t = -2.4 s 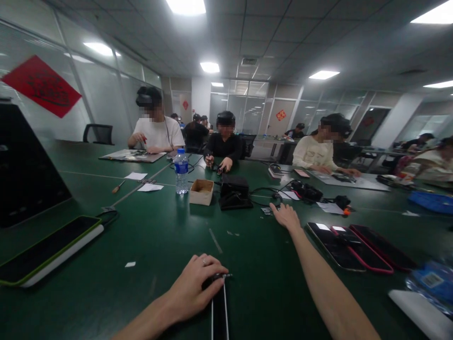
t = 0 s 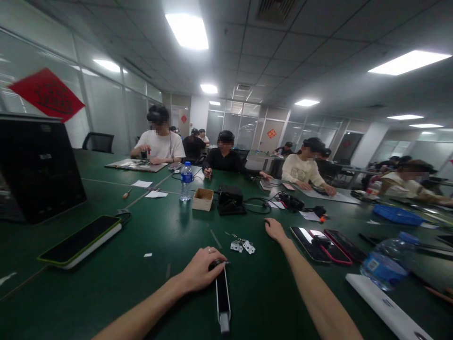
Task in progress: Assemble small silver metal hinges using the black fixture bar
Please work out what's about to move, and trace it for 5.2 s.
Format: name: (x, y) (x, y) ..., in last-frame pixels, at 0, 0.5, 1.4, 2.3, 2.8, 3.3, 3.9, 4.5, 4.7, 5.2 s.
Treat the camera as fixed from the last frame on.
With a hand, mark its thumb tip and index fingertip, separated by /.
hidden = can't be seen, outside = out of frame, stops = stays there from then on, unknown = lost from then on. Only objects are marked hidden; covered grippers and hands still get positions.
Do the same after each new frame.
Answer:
left hand: (224, 265)/(228, 262) (224, 265)/(228, 261) (213, 265)/(220, 262) (215, 264)/(223, 263) stops
right hand: (268, 222)/(265, 219) (259, 244)/(250, 237) (259, 246)/(256, 246) (253, 252)/(249, 253) (236, 266)/(231, 264) (232, 269)/(228, 265) (284, 234)/(291, 226) (283, 232)/(294, 224) (283, 231)/(294, 225) (282, 235)/(283, 223)

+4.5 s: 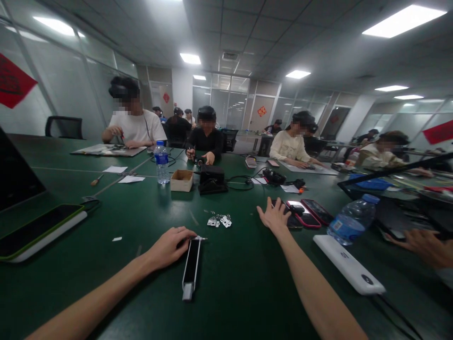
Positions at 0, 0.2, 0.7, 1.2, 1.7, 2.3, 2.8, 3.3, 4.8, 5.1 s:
right hand: (260, 206)/(271, 198) (260, 205)/(271, 199) (259, 208)/(260, 197) (256, 212)/(253, 203) (255, 210)/(261, 203) (257, 207)/(270, 202) (256, 209)/(262, 204) (258, 214)/(251, 205) (232, 218)/(227, 216) (233, 216)/(230, 217)

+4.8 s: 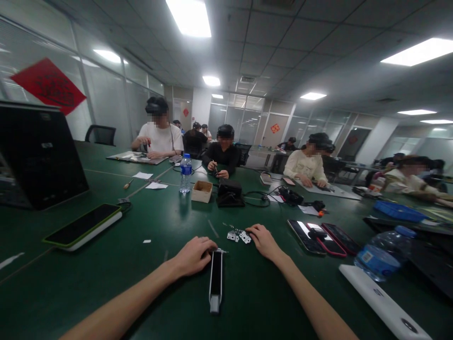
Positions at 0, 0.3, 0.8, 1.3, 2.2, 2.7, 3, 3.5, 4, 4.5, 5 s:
left hand: (209, 255)/(218, 251) (209, 255)/(217, 251) (209, 254)/(217, 251) (208, 255)/(217, 251) (209, 255)/(217, 252) (210, 255)/(218, 251) (209, 254)/(218, 251) (212, 252)/(217, 252) (212, 253)/(217, 248) (220, 253)/(223, 251) (207, 248)/(211, 247)
right hand: (252, 234)/(246, 231) (253, 231)/(249, 232) (235, 248)/(230, 247) (230, 256)/(228, 254) (226, 257)/(224, 254) (255, 234)/(252, 230) (253, 234)/(250, 235) (257, 232)/(257, 235) (227, 248)/(224, 252) (225, 252)/(221, 255) (235, 252)/(230, 249)

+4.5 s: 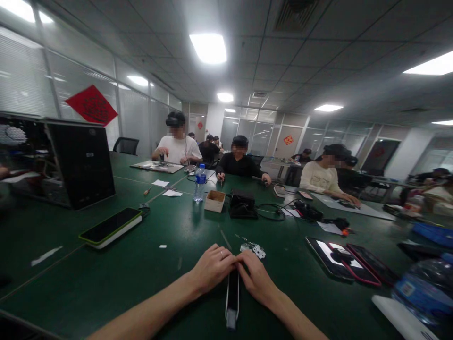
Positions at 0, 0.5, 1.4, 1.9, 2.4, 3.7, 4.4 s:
small silver hinge plate: (259, 252) (259, 252) (259, 252) (259, 252) hidden (263, 246) (274, 245)
left hand: (234, 264)/(236, 262) (220, 257)/(224, 257) (230, 266)/(233, 263) (228, 269)/(229, 263) (228, 267)/(229, 260) stops
right hand: (239, 263)/(235, 267) (249, 264)/(244, 261) (244, 268)/(242, 269) (244, 268)/(241, 267) (250, 260)/(248, 255) (263, 247)/(260, 245) (258, 254)/(257, 257)

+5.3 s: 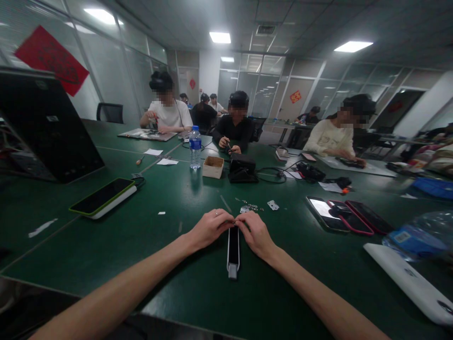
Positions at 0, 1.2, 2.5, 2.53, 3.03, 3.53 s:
left hand: (232, 223)/(234, 223) (223, 226)/(225, 223) (225, 228)/(224, 225) stops
right hand: (238, 222)/(235, 224) (245, 227)/(244, 228) stops

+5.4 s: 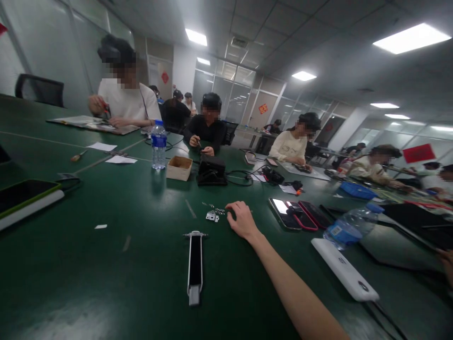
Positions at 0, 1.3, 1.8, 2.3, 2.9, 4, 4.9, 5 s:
right hand: (229, 213)/(226, 210) (226, 217)/(223, 215) (227, 217)/(223, 215) (225, 217)/(224, 220) (209, 237)/(207, 238) (221, 216)/(219, 216) (200, 237)/(194, 237) (200, 236)/(196, 237)

